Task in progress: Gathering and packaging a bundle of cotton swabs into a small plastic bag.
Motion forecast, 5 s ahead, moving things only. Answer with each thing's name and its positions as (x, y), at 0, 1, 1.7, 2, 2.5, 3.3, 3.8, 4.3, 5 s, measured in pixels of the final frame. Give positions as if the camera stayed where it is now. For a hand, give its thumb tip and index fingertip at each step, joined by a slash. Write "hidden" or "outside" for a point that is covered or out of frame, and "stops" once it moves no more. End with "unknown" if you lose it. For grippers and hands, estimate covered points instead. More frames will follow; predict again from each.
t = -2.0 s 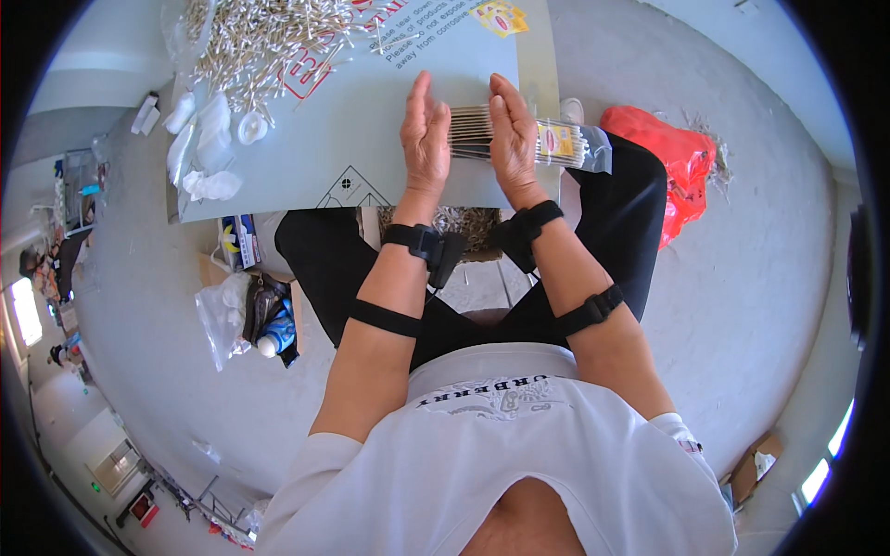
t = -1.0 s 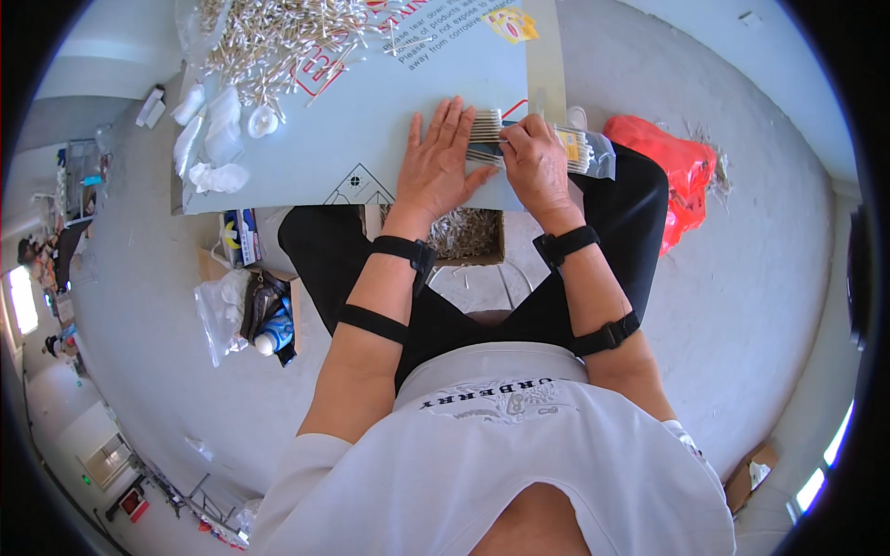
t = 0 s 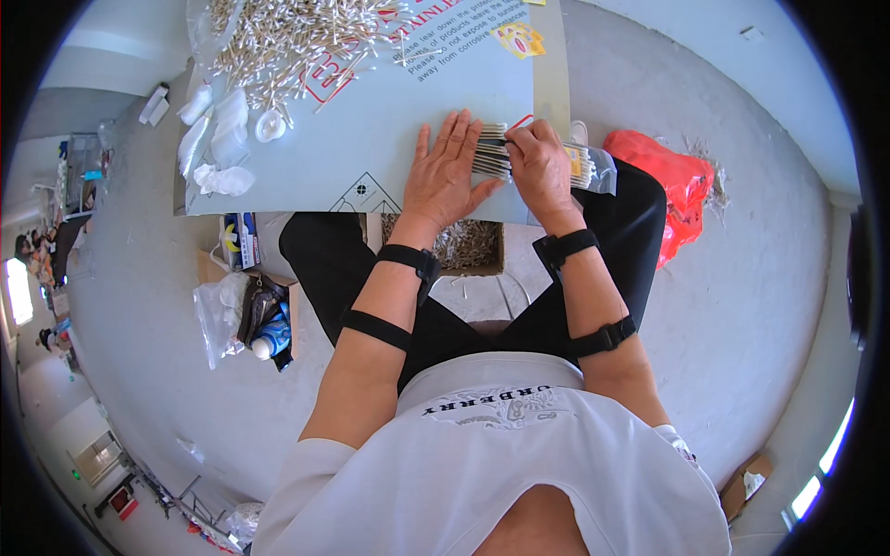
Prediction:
small clear plastic bag with yellow label: (587, 168) (587, 168) (574, 165) (571, 164) (580, 163) (574, 151) stops
bundle of cotton swabs: (489, 150) (489, 146) (518, 154) (535, 157) (547, 160) (557, 160) (557, 160) hidden hidden
right hand: (511, 147)/(510, 141) (504, 165)/(500, 130) (553, 158)/(565, 127) (550, 157)/(562, 126) (586, 140)/(566, 144) (601, 140)/(615, 127) (476, 134)/(479, 108) (529, 87)/(544, 70) (501, 93)/(501, 83)

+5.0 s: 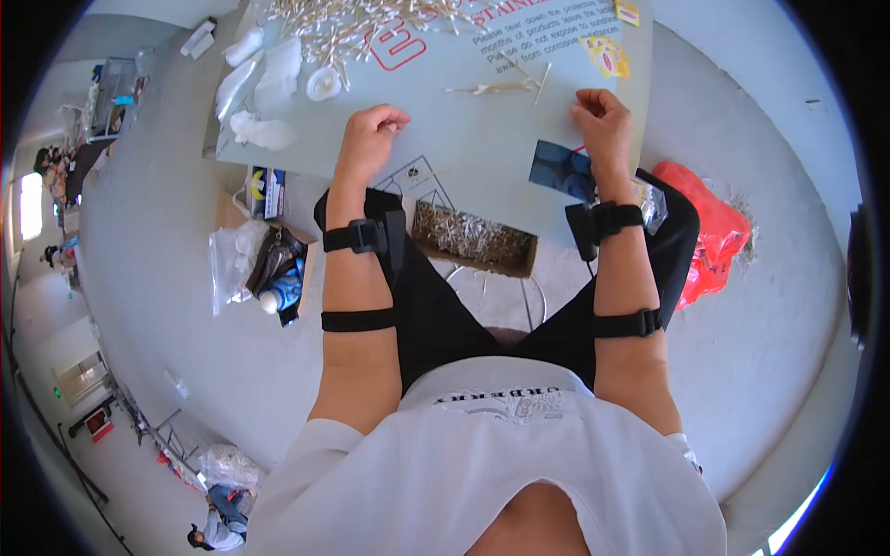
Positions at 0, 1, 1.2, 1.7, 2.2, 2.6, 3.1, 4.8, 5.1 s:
bundle of cotton swabs: hidden hidden hidden (498, 114) (498, 114) (508, 121) (519, 146) stops
left hand: (396, 125)/(403, 115) (460, 93)/(467, 81) (430, 104)/(443, 82) (447, 114)/(451, 97) (486, 96)/(479, 81) (492, 136)/(493, 118) (450, 59)/(449, 34) (486, 77)/(492, 57) (494, 76)/(499, 67)
right hand: (574, 104)/(577, 94) (555, 101)/(556, 97) (548, 97)/(545, 82) (531, 102)/(534, 94) (538, 84)/(544, 81) (532, 99)/(530, 100) (554, 109)/(562, 103) (559, 93)/(564, 92) (552, 106)/(551, 107)

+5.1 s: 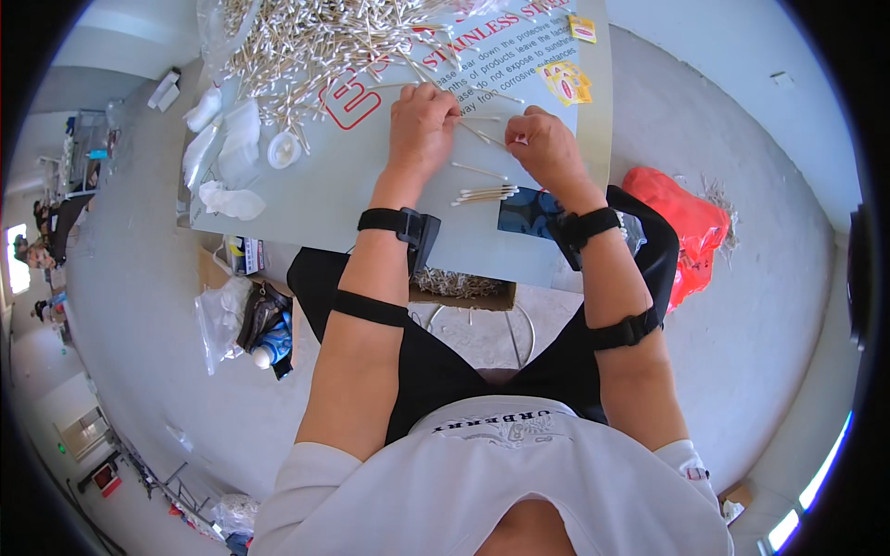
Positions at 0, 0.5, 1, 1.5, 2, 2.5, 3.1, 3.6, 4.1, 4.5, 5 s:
bundle of cotton swabs: (485, 193) (485, 193) (485, 193) (485, 193) (485, 193) (485, 193) (485, 193) (493, 177) (492, 195) (498, 203) (499, 206)
left hand: (453, 118)/(457, 109) (434, 126)/(439, 123) (388, 89)/(386, 81) (386, 90)/(383, 87) (408, 92)/(418, 71) (372, 84)/(382, 60) (489, 146)/(483, 103) (490, 182)/(474, 132) (504, 206)/(479, 157) (460, 165)/(440, 130) (441, 179)/(432, 138)
right hand: (515, 142)/(513, 143) (504, 141)/(504, 141) (447, 83)/(460, 80) (517, 99)/(520, 94) (481, 113)/(480, 112) (432, 75)/(434, 72) (500, 115)/(504, 115) (518, 161)/(513, 145) (523, 154)/(523, 151) (530, 177)/(536, 150) (514, 206)/(527, 196)

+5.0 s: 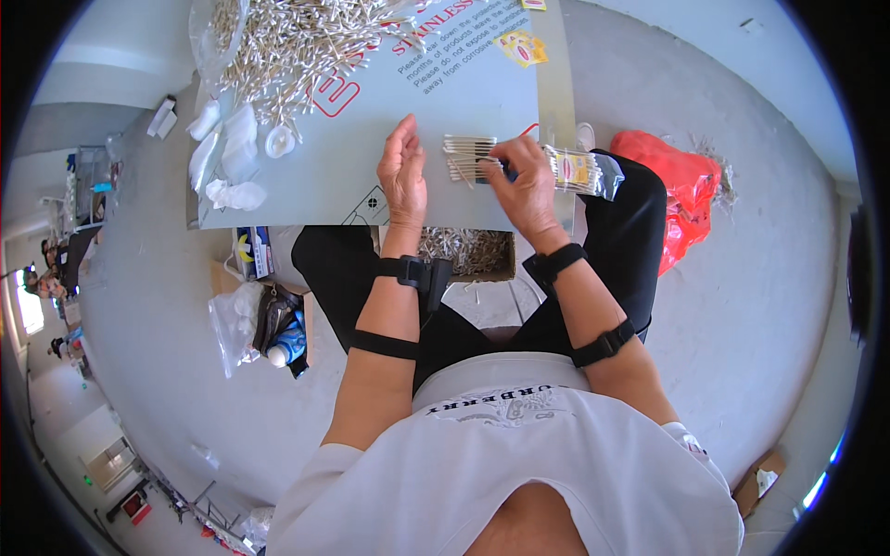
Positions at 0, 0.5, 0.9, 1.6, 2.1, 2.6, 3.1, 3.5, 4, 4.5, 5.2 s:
bundle of cotton swabs: (471, 158) (470, 158) (482, 154) (479, 153) (484, 158) (483, 161) (492, 162) (492, 162) (495, 162) (530, 164) (545, 167)
left hand: (421, 149)/(409, 115) (425, 151)/(431, 125) (457, 151)/(467, 127) (452, 149)/(463, 133) (470, 130)/(472, 112) (443, 126)/(448, 109) (496, 187)/(478, 137) (502, 191)/(481, 139) (502, 194)/(482, 141) (532, 197)/(520, 143) (533, 139)/(514, 107)
right hand: (491, 163)/(502, 152) (492, 149)/(497, 151) (510, 137)/(504, 124) (505, 143)/(505, 144) (501, 135)/(501, 115) (515, 131)/(512, 113) (511, 148)/(507, 141) (503, 149)/(498, 126) (510, 178)/(502, 151) (563, 167)/(571, 136) (590, 151)/(573, 155)

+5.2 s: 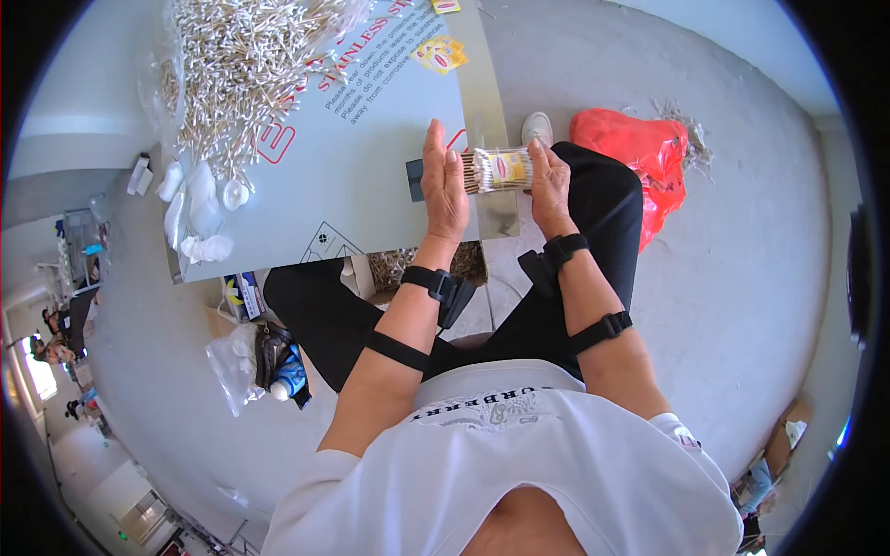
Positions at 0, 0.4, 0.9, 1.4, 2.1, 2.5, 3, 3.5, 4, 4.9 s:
small clear plastic bag with yellow label: (509, 167) (508, 167) (507, 167) (514, 168) (529, 167) (529, 165) (530, 165) (570, 162) (516, 203) (451, 197)
bundle of cotton swabs: (477, 171) (493, 169) (493, 170) (503, 170) hidden hidden hidden hidden hidden hidden
left hand: (457, 148)/(438, 118) (465, 146)/(458, 120) (459, 137)/(464, 114) (463, 153)/(454, 136) (480, 160)/(475, 151) (483, 158)/(474, 149) (486, 169)/(477, 148) (531, 176)/(529, 148) (496, 200)/(509, 185) (449, 186)/(451, 178)
right hand: (531, 142)/(516, 151) (519, 147)/(518, 150) (512, 189)/(505, 152) (508, 192)/(499, 153) (546, 152)/(562, 134) (538, 149)/(535, 142) (515, 152)/(526, 149) (597, 144)/(591, 149) (489, 153)/(483, 161) (460, 189)/(461, 179)

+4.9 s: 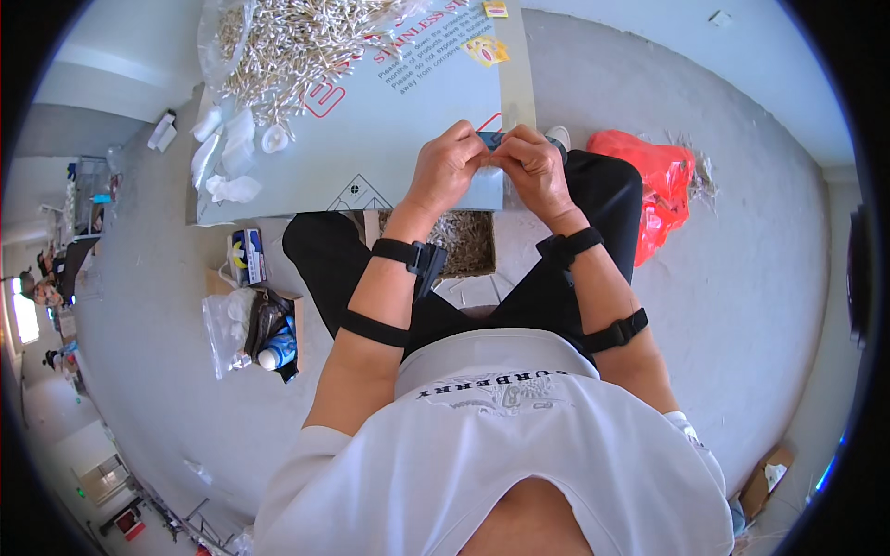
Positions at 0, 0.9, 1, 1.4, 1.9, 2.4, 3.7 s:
left hand: (483, 159)/(486, 152) (480, 154)/(476, 152) (482, 154)/(480, 152) (494, 161)/(493, 155) (478, 166)/(473, 155) (468, 157)/(468, 154) (477, 157)/(480, 149)

